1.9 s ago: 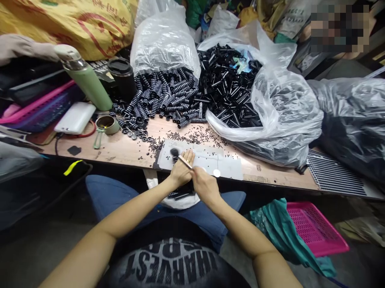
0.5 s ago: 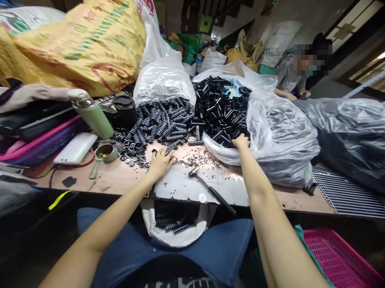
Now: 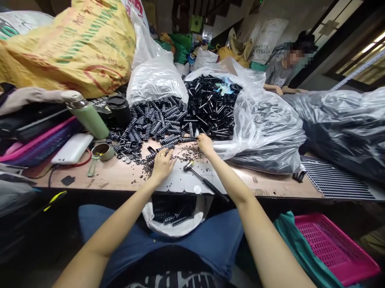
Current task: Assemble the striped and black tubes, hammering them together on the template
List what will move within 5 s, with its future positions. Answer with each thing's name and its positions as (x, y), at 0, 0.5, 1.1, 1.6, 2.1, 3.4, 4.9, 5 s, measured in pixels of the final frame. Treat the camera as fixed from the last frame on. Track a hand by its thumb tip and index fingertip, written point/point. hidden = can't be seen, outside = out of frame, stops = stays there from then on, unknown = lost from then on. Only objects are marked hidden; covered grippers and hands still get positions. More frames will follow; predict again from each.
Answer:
small hammer with black handle: (205, 182) (205, 182) (205, 182) (205, 182) (205, 182) (211, 175) hidden hidden
striped tube: (167, 151) (165, 159) (155, 150) (163, 168) (169, 175) (176, 176) hidden hidden
black tube: (198, 137) (175, 158) (191, 177) (191, 178) (188, 178) (183, 174) hidden hidden
striped tube: hidden hidden hidden hidden hidden (157, 159) (157, 151) (155, 155)
left hand: (176, 158)/(173, 149) (175, 157)/(175, 160) (167, 150)/(166, 148) (171, 163)/(168, 151) (170, 162)/(174, 162) (178, 179)/(185, 173) (159, 151)/(160, 144) (158, 152)/(158, 145)
right hand: (200, 139)/(197, 138) (173, 170)/(174, 142) (183, 191)/(190, 166) (185, 190)/(191, 166) (179, 195)/(191, 162) (210, 177)/(213, 176) (177, 156)/(174, 154) (173, 153)/(171, 153)

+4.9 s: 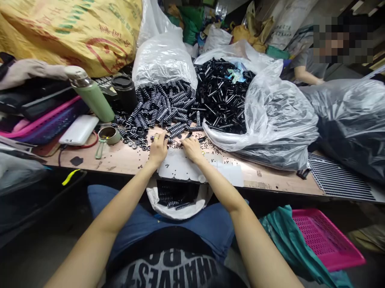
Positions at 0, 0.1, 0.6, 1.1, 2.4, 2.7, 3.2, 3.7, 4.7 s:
small hammer with black handle: hidden hidden hidden (216, 174) (205, 165) (186, 169) (210, 166) (199, 163) hidden
striped tube: (164, 139) (162, 143) (172, 159) (177, 164) (183, 163) (178, 167) (186, 180) hidden hidden
black tube: (187, 138) (183, 142) (182, 155) (182, 165) (190, 162) (190, 167) (191, 177) hidden hidden
striped tube: hidden hidden (158, 141) (158, 141) (158, 141) (158, 141) (158, 141) (160, 140) (173, 146)
black tube: (201, 140) (201, 140) (201, 140) (201, 140) (201, 140) (201, 140) (201, 140) (201, 140) (181, 144)
left hand: (167, 139)/(167, 132) (165, 140)/(165, 133) (178, 145)/(181, 148) (181, 147)/(185, 151) (190, 171)/(191, 160) (190, 172)/(192, 161) (182, 164)/(184, 160) (161, 144)/(163, 138) (178, 151)/(176, 141)
right hand: (183, 145)/(181, 143) (180, 142)/(177, 141) (178, 169)/(182, 137) (175, 185)/(181, 146) (203, 167)/(200, 171) (187, 170)/(187, 171) (208, 165)/(210, 170) (195, 157)/(197, 157) (182, 140)/(183, 143)

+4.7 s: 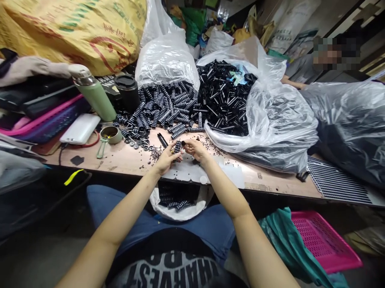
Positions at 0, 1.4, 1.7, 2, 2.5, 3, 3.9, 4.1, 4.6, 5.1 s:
small hammer with black handle: hidden hidden (218, 181) (218, 181) (218, 181) (218, 181) (217, 167) (205, 172) (188, 169) (212, 166)
striped tube: (177, 147) (173, 153) (173, 151) (166, 154) (175, 156) (180, 166) (181, 163) (181, 164) (176, 166) hidden
black tube: (184, 145) (180, 163) (181, 162) (182, 160) (185, 164) (183, 165) (189, 162) (189, 162) hidden hidden
left hand: (180, 152)/(178, 141) (184, 156)/(180, 156) (181, 152)/(178, 152) (175, 153)/(172, 152) (183, 155)/(182, 152) (184, 152)/(185, 148) (181, 166)/(188, 161) (183, 167)/(190, 161) (189, 169)/(193, 158) (162, 144)/(167, 143)
right hand: (184, 141)/(185, 144) (185, 160)/(185, 145) (180, 169)/(182, 152) (182, 165)/(180, 166) (181, 179)/(185, 148) (175, 182)/(184, 149) (215, 169)/(214, 172) (204, 172)/(205, 177) (189, 172)/(190, 175) (209, 163)/(210, 164)

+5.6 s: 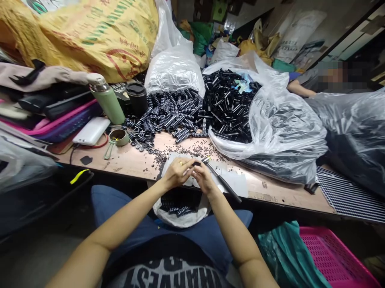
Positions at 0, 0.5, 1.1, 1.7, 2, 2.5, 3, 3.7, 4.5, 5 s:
small hammer with black handle: (220, 178) (220, 178) (220, 178) (220, 178) (220, 178) (220, 178) (207, 181) (198, 179) (212, 170) (221, 178)
black tube: (196, 164) (194, 176) (198, 177) (190, 174) (189, 173) (194, 169) (192, 167) (179, 172) hidden hidden
striped tube: hidden (176, 144) (185, 163) (185, 174) (185, 174) (190, 171) (184, 168) (183, 172) hidden hidden
left hand: (190, 166)/(195, 159) (180, 146)/(179, 141) (180, 147)/(186, 151) (191, 156)/(193, 161) (193, 157)/(193, 163) (191, 172)/(194, 162) (186, 171)/(192, 166) (197, 183)/(197, 168) (176, 135)/(177, 135) (188, 155)/(188, 154)
right hand: (194, 165)/(192, 158) (188, 184)/(199, 164) (194, 188)/(205, 164) (185, 189)/(192, 158) (182, 189)/(190, 158) (190, 178)/(197, 161) (213, 183)/(212, 187) (196, 184)/(195, 188) (212, 159)/(213, 159) (222, 134)/(219, 134)

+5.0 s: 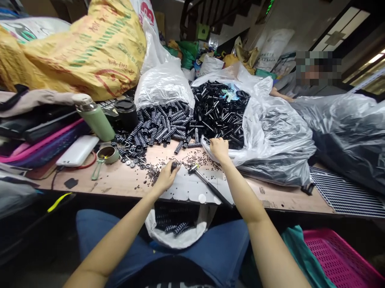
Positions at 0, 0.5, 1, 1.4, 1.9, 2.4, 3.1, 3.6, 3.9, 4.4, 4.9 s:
small hammer with black handle: (210, 186) (210, 186) (210, 186) (210, 186) (210, 186) (210, 186) (201, 191) (187, 185) (198, 184) (213, 189) (213, 189)
striped tube: (174, 166) (174, 164) (179, 176) (175, 179) (178, 186) (184, 181) (178, 182) hidden hidden hidden hidden
black tube: (209, 142) (183, 162) (188, 169) (183, 183) (181, 183) (187, 178) (186, 180) hidden hidden hidden hidden
striped tube: hidden hidden hidden hidden hidden hidden hidden hidden hidden (175, 151) (173, 165)
black tube: hidden hidden hidden hidden hidden hidden hidden hidden hidden (207, 137) (185, 171)
left hand: (181, 166)/(180, 165) (184, 167)/(178, 168) (184, 175)/(184, 172) (177, 165)/(182, 164) (184, 168)/(187, 172) (188, 179)/(188, 170) (184, 187)/(187, 176) (187, 186)/(189, 181) (181, 145)/(179, 140) (180, 153)/(180, 149) (186, 168)/(180, 169)
right hand: (213, 142)/(211, 142) (186, 160)/(184, 156) (194, 161)/(183, 171) (176, 201)/(183, 164) (177, 201)/(182, 166) (179, 192)/(186, 167) (205, 190)/(203, 196) (195, 186)/(196, 192) (205, 179)/(207, 181) (208, 138)/(207, 136) (189, 185)/(182, 170)

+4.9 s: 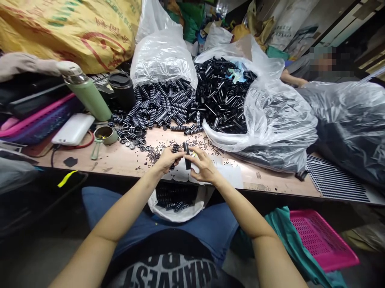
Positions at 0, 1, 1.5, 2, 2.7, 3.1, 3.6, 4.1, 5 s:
small hammer with black handle: (216, 173) (216, 173) (216, 173) (216, 173) (216, 171) (203, 172) (185, 171) (206, 171) (211, 175)
striped tube: (175, 149) (169, 166) (176, 164) (179, 171) (183, 167) (179, 165) (176, 166) hidden hidden
black tube: (187, 155) (197, 172) (195, 172) (183, 169) (188, 165) (187, 164) hidden hidden hidden
striped tube: hidden hidden hidden hidden hidden hidden hidden (173, 124) (184, 155)
left hand: (188, 152)/(182, 153) (172, 170)/(171, 163) (178, 150)/(182, 148) (184, 154)/(186, 157) (184, 170)/(189, 163) (179, 168)/(188, 163) (187, 172)/(190, 163) (175, 127)/(178, 127) (193, 157)/(192, 154)
right hand: (190, 168)/(184, 154) (190, 189)/(197, 160) (189, 191)/(196, 158) (176, 192)/(184, 153) (194, 169)/(199, 158) (207, 175)/(207, 179) (186, 176)/(187, 178) (210, 155)/(211, 157) (198, 156)/(196, 155)

